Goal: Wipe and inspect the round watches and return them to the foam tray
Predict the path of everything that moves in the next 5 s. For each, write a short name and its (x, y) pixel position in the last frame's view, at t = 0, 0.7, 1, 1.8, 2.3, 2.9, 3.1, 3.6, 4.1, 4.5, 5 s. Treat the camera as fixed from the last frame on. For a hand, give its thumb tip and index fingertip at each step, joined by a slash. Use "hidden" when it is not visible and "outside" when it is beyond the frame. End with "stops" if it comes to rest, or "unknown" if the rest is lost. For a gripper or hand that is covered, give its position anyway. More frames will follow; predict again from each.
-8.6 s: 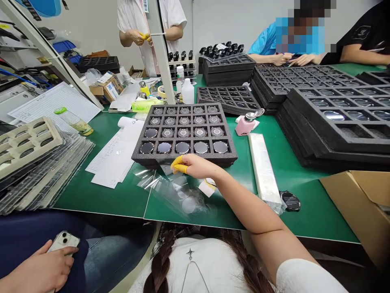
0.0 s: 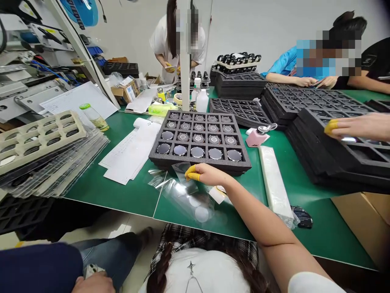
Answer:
round watch with dark face: (230, 140) (230, 140) (230, 140) (230, 140) (233, 141) (193, 212) (196, 209) (194, 213) stops
small white wiping cloth: (221, 190) (221, 190) (221, 190) (221, 190) (221, 190) (221, 190) (221, 190) (221, 190) (221, 190) (222, 188) (194, 212)
small clear plastic film sheet: (181, 170) (184, 170) (188, 174) (180, 222) (178, 239) hidden hidden hidden hidden hidden hidden
right hand: (188, 176)/(185, 180) (195, 175)/(190, 180) (195, 171)/(190, 175) (232, 144)/(228, 146) (231, 139)/(233, 134) (207, 213)/(194, 212) (207, 209)/(201, 195) (198, 211)/(188, 199) (220, 207)/(211, 196) (222, 190)/(217, 188) (200, 218)/(192, 213)

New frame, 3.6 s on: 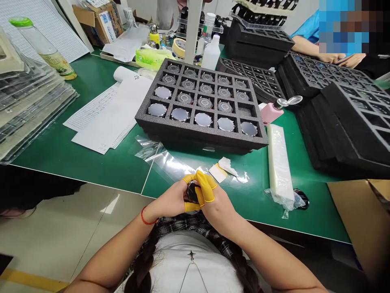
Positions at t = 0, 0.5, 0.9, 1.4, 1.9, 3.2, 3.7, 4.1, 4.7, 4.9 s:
round watch with dark face: (192, 192) (196, 190) (196, 191) (193, 190) (192, 192) (196, 192) (190, 178) (188, 187) stops
small white wiping cloth: (227, 166) (227, 166) (225, 166) (193, 191) (193, 184) (208, 191) (234, 179) stops
small clear plastic film sheet: hidden hidden hidden hidden hidden hidden (199, 202) (199, 209) (197, 208) (193, 210)
left hand: (202, 209)/(206, 183) (202, 206)/(202, 182) (203, 206)/(201, 182) (198, 207)/(201, 182) (202, 205)/(203, 181) (204, 205)/(203, 184) (204, 191)/(192, 169) (201, 201)/(191, 177) (202, 200)/(196, 184) (202, 202)/(195, 186)
right hand: (199, 190)/(188, 177) (224, 187)/(215, 174) (225, 168)/(218, 166) (199, 198)/(190, 192) (199, 192)/(186, 185) (213, 196)/(202, 193) (211, 202)/(213, 183) (204, 202)/(206, 179) (207, 203)/(203, 204) (208, 208)/(201, 212)

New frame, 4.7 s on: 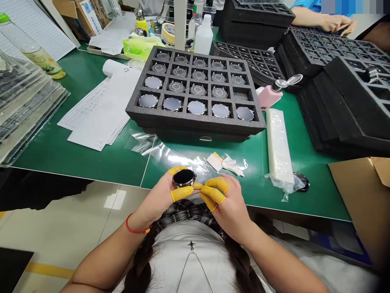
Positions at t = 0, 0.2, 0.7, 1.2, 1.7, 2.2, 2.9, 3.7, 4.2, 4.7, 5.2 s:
round watch with dark face: (184, 177) (183, 177) (182, 179) (183, 180) (185, 181) (180, 176) (193, 194) stops
small clear plastic film sheet: (194, 196) (191, 197) (191, 201) (192, 203) (191, 203) (193, 207) hidden hidden hidden hidden hidden
left hand: (198, 187)/(192, 173) (198, 189)/(191, 175) (194, 189)/(190, 180) (188, 185)/(190, 179) (189, 186)/(192, 179) (190, 182)/(186, 173) (203, 204)/(198, 180) (202, 206)/(198, 180) stops
right hand: (204, 191)/(200, 192) (206, 195)/(199, 200) (202, 195)/(199, 194) (210, 202)/(199, 207) (215, 209)/(204, 217) (219, 225)/(205, 233) (203, 189)/(208, 196) (199, 193)/(206, 197) stops

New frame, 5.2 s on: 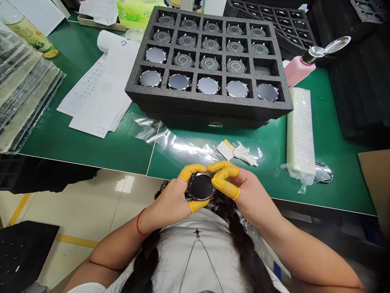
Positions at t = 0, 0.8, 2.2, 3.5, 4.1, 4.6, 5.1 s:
round watch with dark face: (200, 186) (200, 186) (199, 185) (200, 185) (197, 179) stops
left hand: (210, 197)/(206, 171) (211, 198)/(205, 171) (209, 197)/(203, 170) (209, 197)/(206, 172) (205, 189)/(201, 172) (204, 190)/(198, 165) (204, 191)/(201, 167)
right hand: (209, 182)/(216, 187) (210, 181)/(215, 187) (206, 183)/(214, 185) (195, 187)/(196, 187) (200, 186)/(203, 191) (206, 186)/(207, 191) (205, 187)/(203, 192)

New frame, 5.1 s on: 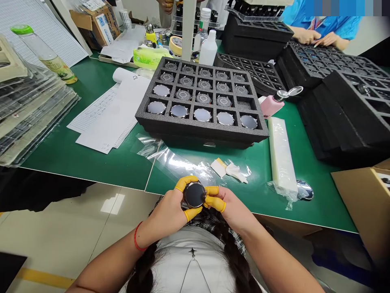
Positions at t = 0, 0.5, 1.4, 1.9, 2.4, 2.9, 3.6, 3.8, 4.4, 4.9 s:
round watch with dark face: (194, 195) (194, 196) (200, 196) (259, 97) (248, 101) (243, 102) (246, 103) stops
round watch with dark face: (224, 101) (224, 101) (224, 101) (224, 101) (224, 101) (224, 101) (211, 127) (192, 197) (198, 198) (194, 200)
left hand: (200, 206)/(197, 183) (199, 207)/(195, 182) (202, 209)/(203, 184) (200, 189)/(200, 170) (195, 185)/(199, 174) (200, 182)/(200, 171) (193, 199)/(194, 173) (206, 214)/(206, 179) (210, 217)/(216, 205) (199, 216)/(198, 187)
right hand: (200, 201)/(198, 206) (202, 202)/(198, 204) (201, 182)/(196, 191) (264, 91)/(262, 87) (242, 100)/(243, 96) (242, 104)/(244, 101) (214, 130)/(210, 128) (208, 200)/(195, 207) (200, 203)/(184, 196) (223, 181)/(218, 176)

